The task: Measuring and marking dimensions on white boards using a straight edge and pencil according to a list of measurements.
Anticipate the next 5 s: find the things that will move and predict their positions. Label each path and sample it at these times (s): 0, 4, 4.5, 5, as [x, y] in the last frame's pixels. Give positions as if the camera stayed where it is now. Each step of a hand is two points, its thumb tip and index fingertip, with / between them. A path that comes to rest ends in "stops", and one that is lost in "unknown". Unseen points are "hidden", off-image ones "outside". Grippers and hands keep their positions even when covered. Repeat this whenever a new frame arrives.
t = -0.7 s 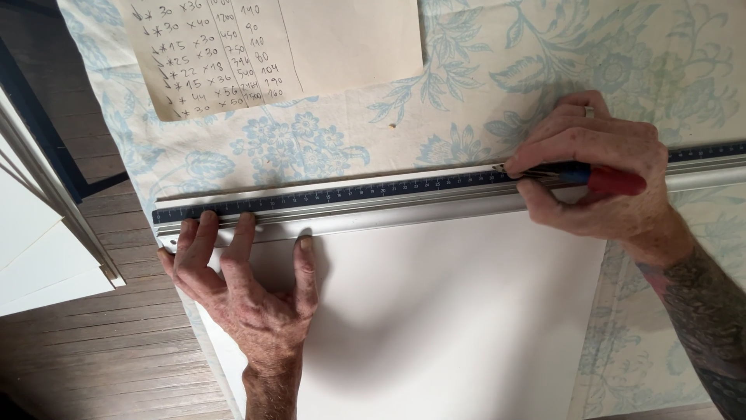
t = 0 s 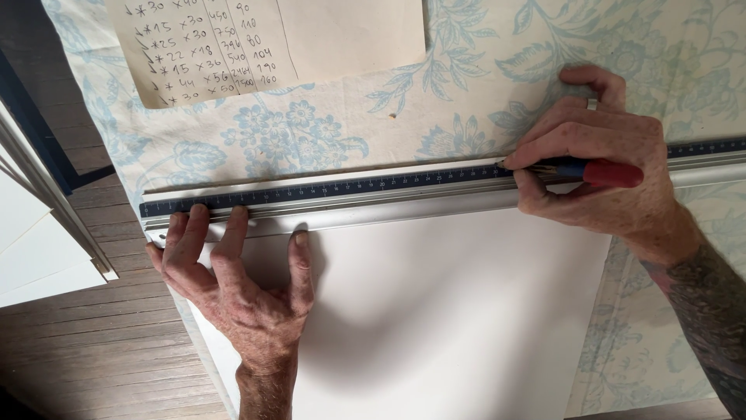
long aluminium ruler with dark blue scale: [466, 190] [393, 288] [399, 288] [479, 265]
pencil with red and blue Spider-Man topper: [577, 170] hidden hidden [715, 246]
left hand: [298, 236]/[237, 212] [384, 296]/[356, 277] [389, 292]/[358, 277] [382, 298]/[353, 274]

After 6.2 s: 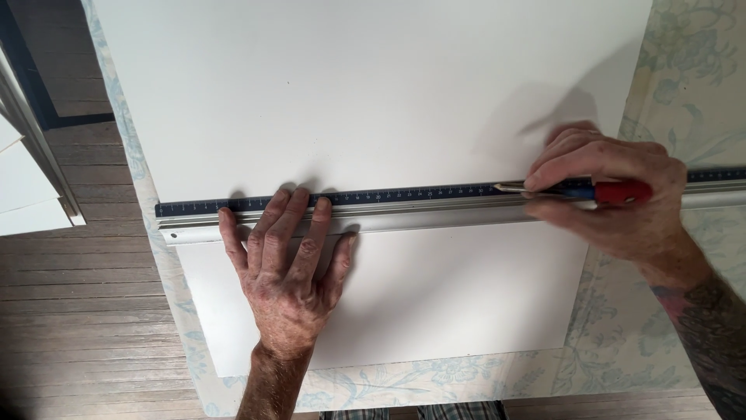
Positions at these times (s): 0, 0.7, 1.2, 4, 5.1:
long aluminium ruler with dark blue scale: [466, 204] [449, 205] [453, 205] [390, 366] [357, 369]
pencil with red and blue Spider-Man topper: [577, 190] [547, 194] [543, 192] hidden hidden
left hand: [352, 233]/[328, 203] [350, 229]/[325, 204] [350, 230]/[325, 205] [355, 365]/[349, 348] [354, 373]/[332, 353]
right hand: [527, 201]/[539, 183] [497, 187]/[513, 189] [491, 188]/[508, 189] unknown

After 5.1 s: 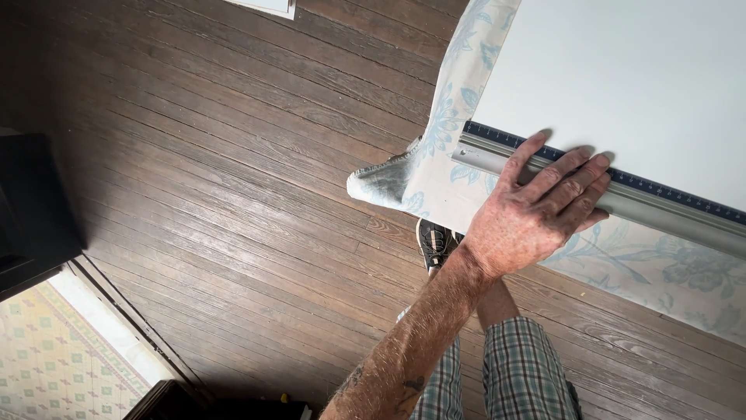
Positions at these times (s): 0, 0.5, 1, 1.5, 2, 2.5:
long aluminium ruler with dark blue scale: [635, 198] [635, 202] [671, 219] outside outside [738, 221]
left hand: [615, 209]/[610, 173] [613, 209]/[607, 175] [601, 212]/[601, 179] [598, 209]/[618, 173] [611, 209]/[614, 178] [613, 209]/[613, 179]

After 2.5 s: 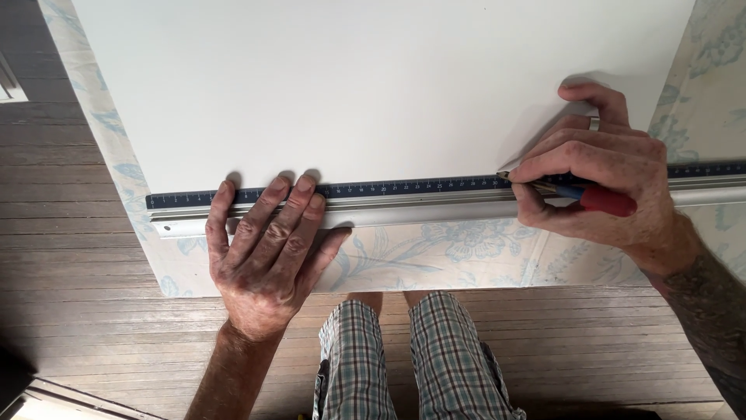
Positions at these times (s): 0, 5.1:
long aluminium ruler with dark blue scale: [466, 198] [368, 253]
left hand: [351, 228]/[324, 204] [327, 243]/[329, 229]

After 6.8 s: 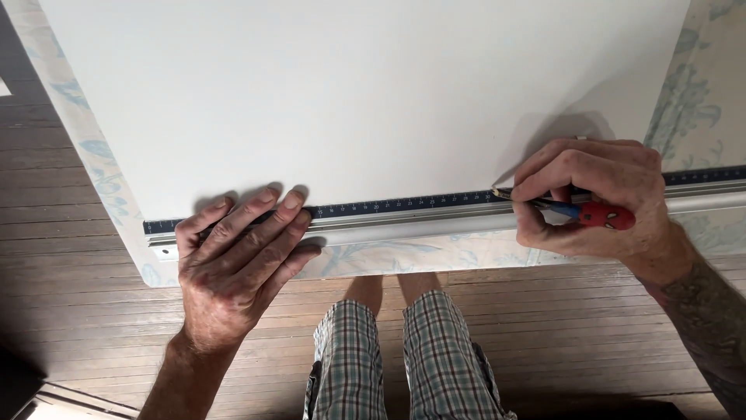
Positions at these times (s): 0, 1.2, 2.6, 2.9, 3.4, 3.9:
long aluminium ruler with dark blue scale: [466, 212] [466, 214] [545, 211] [582, 226] [613, 249] outside
pencil with red and blue Spider-Man topper: [565, 208] [564, 205] [744, 253] [668, 219] outside [685, 184]
left hand: [311, 237]/[308, 218] [309, 241]/[305, 221] [278, 257]/[221, 215] [187, 249]/[133, 218] [206, 226]/[142, 165] [168, 173]/[159, 158]
right hand: [516, 193]/[522, 200] [511, 198]/[517, 198] [682, 243]/[692, 210] [664, 236]/[660, 224] outside [643, 158]/[687, 125]

